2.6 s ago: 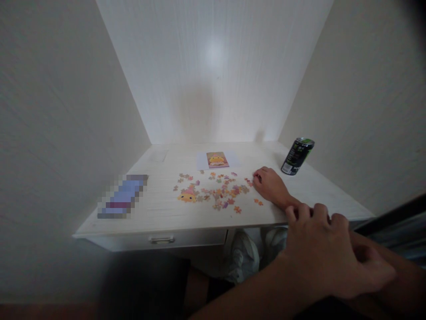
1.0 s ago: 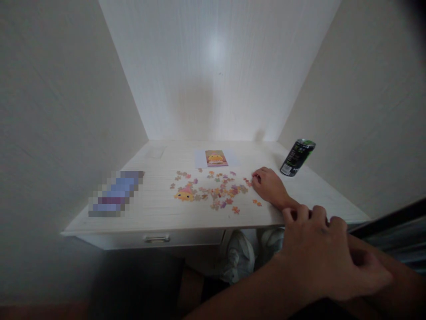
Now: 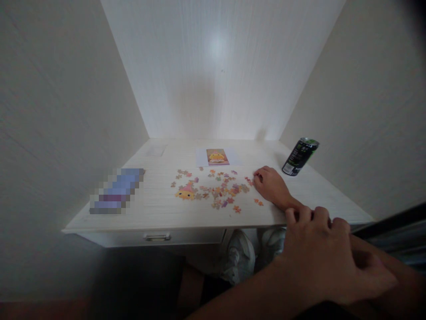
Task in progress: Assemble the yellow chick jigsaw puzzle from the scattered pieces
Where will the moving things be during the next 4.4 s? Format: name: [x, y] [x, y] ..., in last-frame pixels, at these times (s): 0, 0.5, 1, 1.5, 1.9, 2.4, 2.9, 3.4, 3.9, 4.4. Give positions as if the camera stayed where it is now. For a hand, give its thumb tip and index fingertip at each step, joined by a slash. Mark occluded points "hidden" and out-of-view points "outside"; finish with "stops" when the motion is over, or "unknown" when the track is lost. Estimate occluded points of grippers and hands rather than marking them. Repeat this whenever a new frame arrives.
left hand: [391, 267]/[343, 238] [388, 268]/[341, 237] [269, 253]/[266, 245] [111, 186]/[115, 178] [120, 180]/[126, 174] [105, 193]/[107, 185] [128, 198]/[115, 184] [125, 195]/[115, 184] [127, 197]/[115, 182] [122, 201]/[112, 183]

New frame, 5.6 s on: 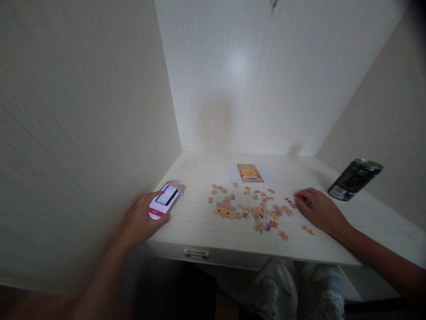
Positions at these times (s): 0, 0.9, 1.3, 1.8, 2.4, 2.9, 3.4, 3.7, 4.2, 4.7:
left hand: [167, 214]/[163, 193] [167, 214]/[162, 196] [168, 214]/[163, 201] [169, 213]/[165, 199] [169, 213]/[157, 203] [168, 211]/[161, 199] [167, 211]/[157, 205] [168, 212]/[157, 199] [171, 210]/[163, 194] [168, 204]/[162, 194]

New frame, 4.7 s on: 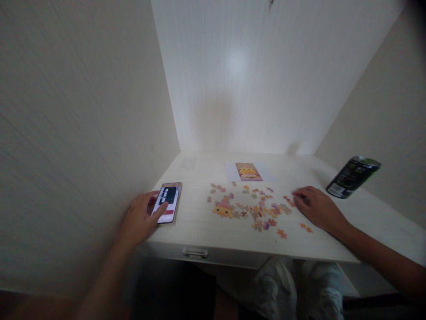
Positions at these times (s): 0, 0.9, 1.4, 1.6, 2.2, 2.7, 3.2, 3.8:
left hand: [166, 203]/[160, 194] [158, 204]/[164, 198] stops

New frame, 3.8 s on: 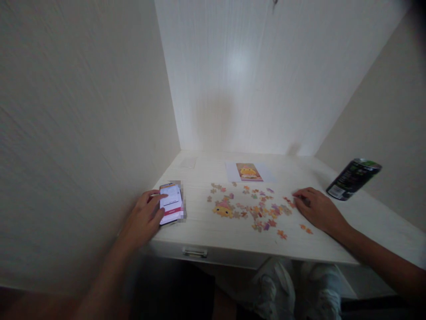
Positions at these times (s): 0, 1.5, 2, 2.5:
smartphone: [171, 203] [168, 198] [171, 195] [174, 191]
left hand: [163, 207]/[167, 197] [175, 210]/[153, 189] unknown

